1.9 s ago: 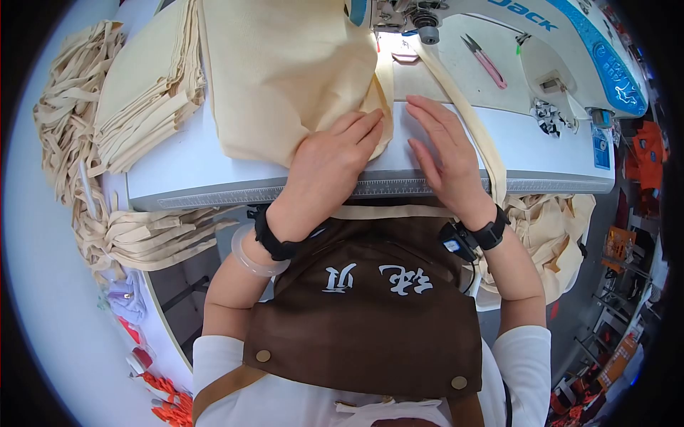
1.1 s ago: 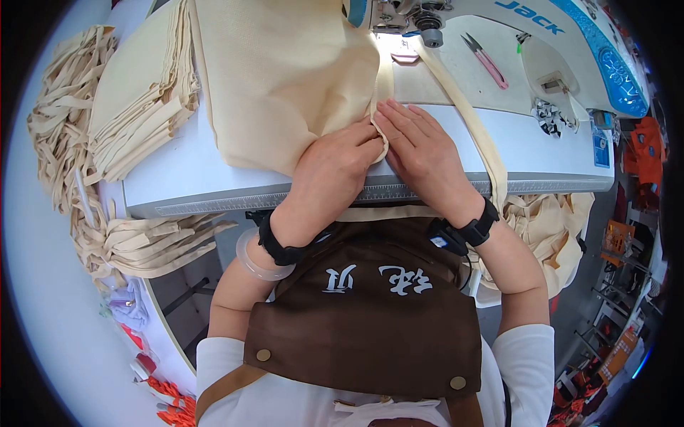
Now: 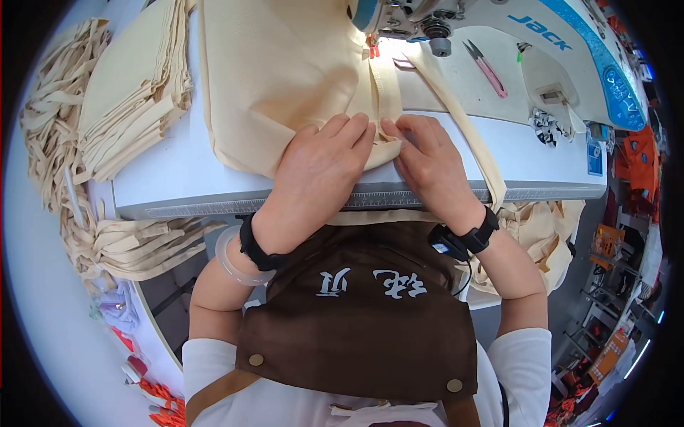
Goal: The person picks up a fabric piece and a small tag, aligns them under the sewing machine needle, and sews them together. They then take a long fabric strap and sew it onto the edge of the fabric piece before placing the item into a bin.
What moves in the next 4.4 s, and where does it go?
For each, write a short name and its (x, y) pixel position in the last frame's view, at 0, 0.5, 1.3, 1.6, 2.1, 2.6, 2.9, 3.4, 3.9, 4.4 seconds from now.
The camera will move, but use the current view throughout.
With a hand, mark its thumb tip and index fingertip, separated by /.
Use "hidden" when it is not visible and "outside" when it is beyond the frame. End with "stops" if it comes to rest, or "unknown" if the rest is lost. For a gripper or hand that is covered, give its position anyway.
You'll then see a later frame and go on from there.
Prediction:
cream fabric bag: (286, 80) (287, 73) (286, 56) (287, 45) (284, 40) (284, 50) (287, 59) (289, 60) stops
left hand: (337, 160)/(364, 130) (346, 163)/(387, 118) (342, 133)/(379, 98) (341, 117)/(379, 86) (340, 99)/(360, 78) (346, 109)/(357, 87) (346, 108)/(356, 88) (347, 107)/(357, 91) (368, 105)/(377, 93) (371, 96)/(378, 77)
right hand: (402, 154)/(389, 124) (401, 155)/(391, 131) (396, 130)/(388, 113) (392, 116)/(393, 111) (396, 99)/(384, 85) (380, 74)/(394, 72) (393, 72)/(401, 73) (394, 67)/(400, 73) (398, 71)/(412, 75) (398, 58)/(404, 72)

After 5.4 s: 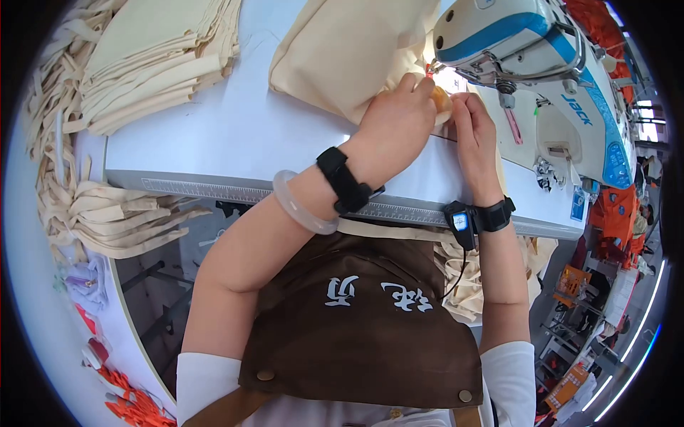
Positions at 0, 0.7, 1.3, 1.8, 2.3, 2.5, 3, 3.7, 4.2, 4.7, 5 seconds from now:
cream fabric bag: (351, 56) (374, 34) (384, 34) (381, 32) (380, 27) (381, 26) (383, 21) (394, 47) stops
long cream fabric strap: (401, 233) hidden hidden hidden hidden hidden hidden (493, 148) (477, 191) (477, 209) (479, 219)
left hand: (412, 119)/(424, 104) (414, 118)/(421, 109) (407, 115)/(430, 96) (406, 113)/(429, 95) (396, 110)/(426, 90) (397, 108)/(425, 88) (403, 105)/(429, 86) (476, 155)/(492, 120) (502, 107)/(501, 106) (527, 212)/(510, 204) (526, 223)/(518, 210)
right hand: (452, 102)/(447, 103) (441, 130)/(438, 102) (446, 131)/(441, 105) (444, 130)/(442, 107) (444, 125)/(442, 105) (443, 123)/(441, 101) (448, 122)/(442, 101) (513, 179)/(517, 174) (499, 236)/(501, 228) (495, 249)/(505, 251) (496, 257)/(508, 261)

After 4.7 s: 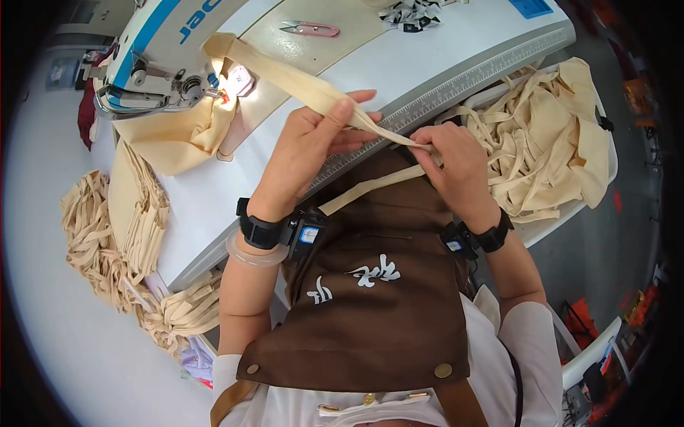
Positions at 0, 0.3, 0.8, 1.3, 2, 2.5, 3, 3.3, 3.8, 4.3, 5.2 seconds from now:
long cream fabric strap: (374, 126) (384, 135) (405, 133) (397, 158) (349, 132) (373, 137) (389, 119) (394, 113) (374, 161) (378, 159) (373, 153)
left hand: (347, 96)/(364, 97) (357, 108)/(370, 95) (326, 91)/(340, 78) (337, 115)/(350, 110) (382, 149)/(375, 135) (389, 144)/(391, 134) (403, 139)/(408, 126) (398, 135)/(400, 126) (387, 180)/(385, 171) (386, 171)/(387, 153) (374, 169)/(373, 146)
right hand: (417, 149)/(423, 143) (419, 159)/(429, 154) (458, 163)/(469, 150) (467, 211)/(470, 193) (392, 161)/(405, 155) (408, 167)/(415, 157) (405, 156)/(409, 140) (431, 145)/(431, 134) (446, 159)/(445, 148) (448, 165)/(444, 158) (417, 186)/(420, 174)

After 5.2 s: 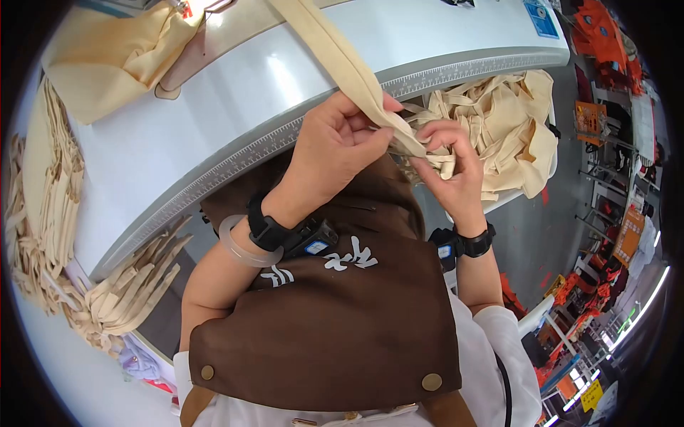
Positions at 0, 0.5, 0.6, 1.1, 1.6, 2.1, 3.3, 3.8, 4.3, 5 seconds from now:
long cream fabric strap: (379, 112) (396, 118) (399, 116) (403, 113) (402, 110) (400, 111) (424, 119) (484, 132) (450, 170) (305, 213)
left hand: (388, 132)/(391, 105) (405, 149)/(406, 127) (403, 142)/(403, 126) (411, 139)/(410, 123) (423, 134)/(419, 121) (415, 121)/(409, 107) (443, 142)/(438, 129) (396, 156)/(403, 132) (327, 207)/(330, 205) (191, 266)/(188, 269)
right hand: (414, 157)/(427, 146) (418, 158)/(428, 154) (420, 156)/(429, 146) (426, 145)/(430, 141) (432, 142)/(436, 134) (421, 154)/(435, 149) (414, 140)/(423, 120) (466, 140)/(448, 122) (474, 156)/(439, 135) (397, 176)/(425, 195)

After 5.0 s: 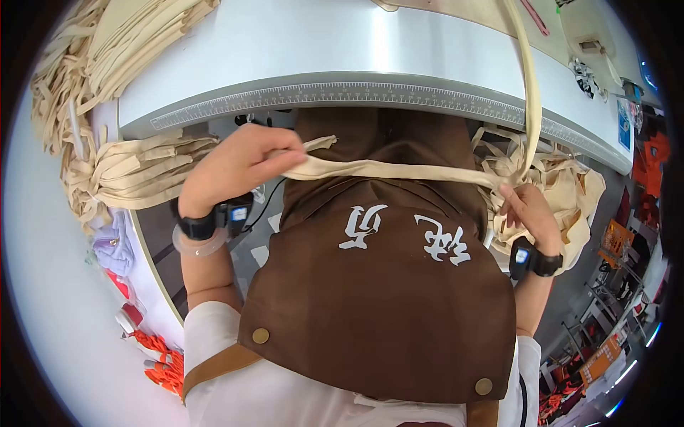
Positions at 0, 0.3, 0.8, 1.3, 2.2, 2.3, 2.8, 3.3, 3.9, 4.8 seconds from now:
long cream fabric strap: (438, 173) (430, 168) (404, 125) (400, 112) (427, 75) (423, 69) (417, 85) (438, 74) stops
left hand: (302, 157)/(287, 161) (400, 144)/(383, 159) (325, 108)/(324, 124) (335, 83)/(335, 85) (385, 26)/(376, 10) (421, 53)/(418, 35) (383, 67)/(366, 48) (414, 60)/(402, 41) (394, 64)/(392, 50) (217, 363)/(207, 340)
right hand: (498, 188)/(507, 215) (421, 167)/(424, 145) (448, 140)/(448, 159) (435, 131)/(439, 139) (457, 89)/(456, 106) (449, 94)/(448, 109) (435, 92)/(443, 108) (449, 82)/(446, 104) (447, 82)/(447, 106) (447, 89)/(444, 110)

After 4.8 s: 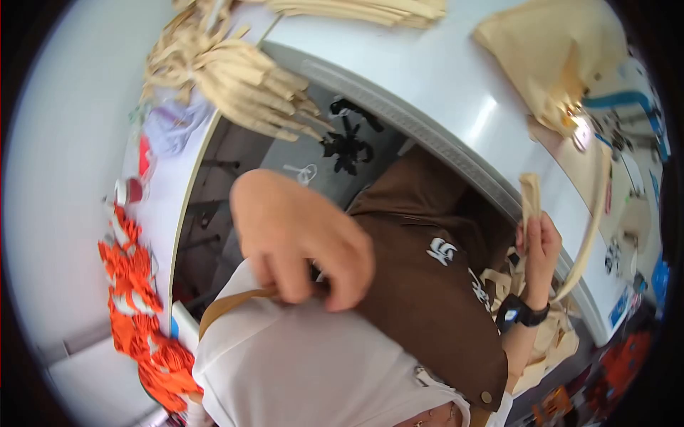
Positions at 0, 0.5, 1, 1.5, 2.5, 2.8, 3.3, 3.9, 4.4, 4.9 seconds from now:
long cream fabric strap: (531, 203) (532, 193) (534, 194) (497, 279) (482, 293) (485, 287) (480, 316) (486, 302) (537, 234) (538, 221)
left hand: (283, 308)/(284, 282) (165, 406)/(192, 398) (417, 323)/(427, 313) (437, 268)/(444, 254) (457, 263)/(447, 256) (452, 269)/(445, 260) (452, 255)/(446, 250) (442, 243)/(442, 238) (539, 237)/(546, 210) (534, 218)/(536, 194)
right hand: (531, 215)/(519, 226) (535, 206)/(520, 219) (536, 209)/(523, 220) (484, 302)/(492, 289) (468, 317)/(468, 307) (472, 307)/(473, 303) (471, 335)/(482, 320) (478, 333)/(483, 320) (519, 241)/(529, 234) (540, 228)/(541, 224)

